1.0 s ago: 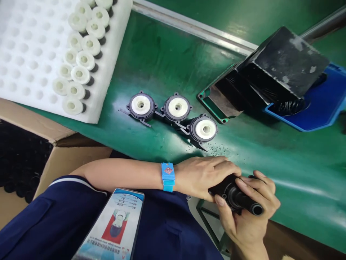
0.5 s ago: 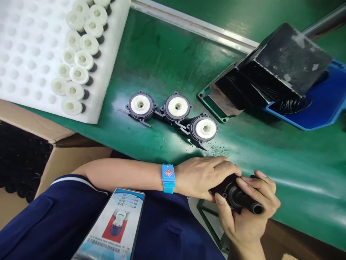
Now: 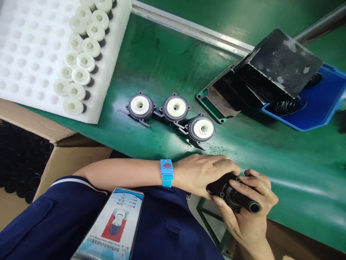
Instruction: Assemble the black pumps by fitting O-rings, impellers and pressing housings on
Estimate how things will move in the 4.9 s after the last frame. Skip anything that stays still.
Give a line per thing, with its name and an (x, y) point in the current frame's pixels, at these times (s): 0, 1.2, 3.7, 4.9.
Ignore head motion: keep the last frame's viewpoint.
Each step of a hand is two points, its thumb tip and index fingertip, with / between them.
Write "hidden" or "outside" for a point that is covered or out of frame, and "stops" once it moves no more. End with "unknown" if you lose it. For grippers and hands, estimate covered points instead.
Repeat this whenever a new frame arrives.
assembled black pump: (231, 192) outside hidden hidden
black pump body with white impeller: (201, 130) (201, 130) (210, 163) (202, 163)
black pump housing cover: hidden hidden outside (222, 172)
left hand: (222, 193)/(236, 178) (208, 184)/(239, 164) (215, 191)/(227, 134) (214, 188)/(219, 153)
right hand: (214, 191)/(232, 183) outside outside/(341, 202) (219, 182)/(229, 165)

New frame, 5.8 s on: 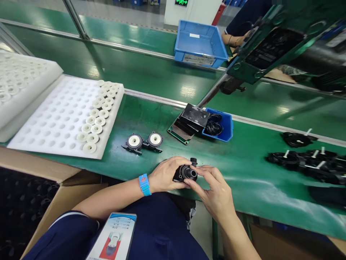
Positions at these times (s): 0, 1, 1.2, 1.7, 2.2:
black pump body with white impeller: (179, 174) (180, 174) (179, 174) (185, 175) (190, 176)
right hand: (188, 178)/(191, 166) (186, 181)/(189, 165) (186, 181)/(190, 164) (212, 186)/(224, 176) (195, 189)/(202, 176)

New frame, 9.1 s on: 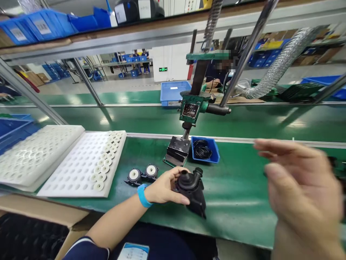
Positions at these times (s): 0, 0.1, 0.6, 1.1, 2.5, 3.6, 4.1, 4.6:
black pump body with white impeller: (195, 196) (184, 187) (177, 186) (178, 187) hidden hidden hidden hidden
black pump body with white impeller: (151, 172) (151, 172) (151, 172) (151, 172) (151, 172) (170, 189) (169, 189) (165, 189)
black pump housing cover: hidden hidden hidden hidden hidden (241, 188) (187, 189) (169, 183)
left hand: (188, 204)/(189, 176) (192, 200)/(185, 175) (185, 197)/(184, 178) (184, 195)/(185, 179) unknown
right hand: (257, 161)/(265, 138) (215, 178)/(218, 160) (181, 192)/(179, 176) (181, 192)/(177, 175) (317, 190)/(323, 185) (230, 187)/(243, 186) (193, 188)/(193, 184) (169, 180)/(176, 179)

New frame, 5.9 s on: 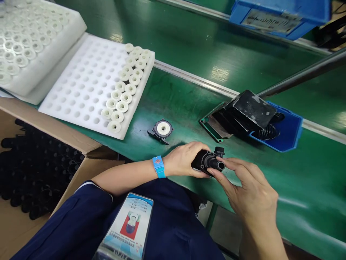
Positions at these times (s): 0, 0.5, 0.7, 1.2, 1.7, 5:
black pump body with white impeller: (201, 161) (197, 160) (195, 157) (214, 154) (260, 105) (258, 108)
black pump housing cover: (214, 162) (214, 162) (218, 163) (241, 159) (319, 87) (308, 92)
left hand: (209, 177)/(209, 153) (213, 181)/(213, 153) (214, 179)/(215, 153) (247, 180)/(243, 145) (321, 115)/(308, 81) (298, 119)/(300, 77)
right hand: (211, 165)/(219, 158) (212, 167)/(221, 160) (217, 169)/(224, 162) (321, 199)/(332, 186) unknown

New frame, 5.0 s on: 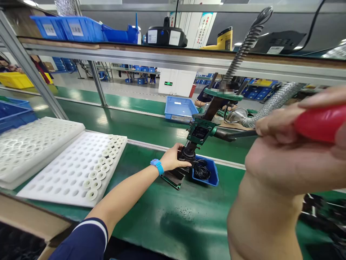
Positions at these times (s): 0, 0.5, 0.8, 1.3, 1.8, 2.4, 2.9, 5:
black pump body with white impeller: (185, 160) (183, 159) (181, 176) (177, 211) (170, 213) (170, 214) (171, 212) outside
black pump housing cover: (188, 153) (186, 152) (184, 170) (180, 207) (177, 212) (177, 212) (178, 210) outside
press lever with red knob: hidden hidden (235, 167) (247, 109) stops

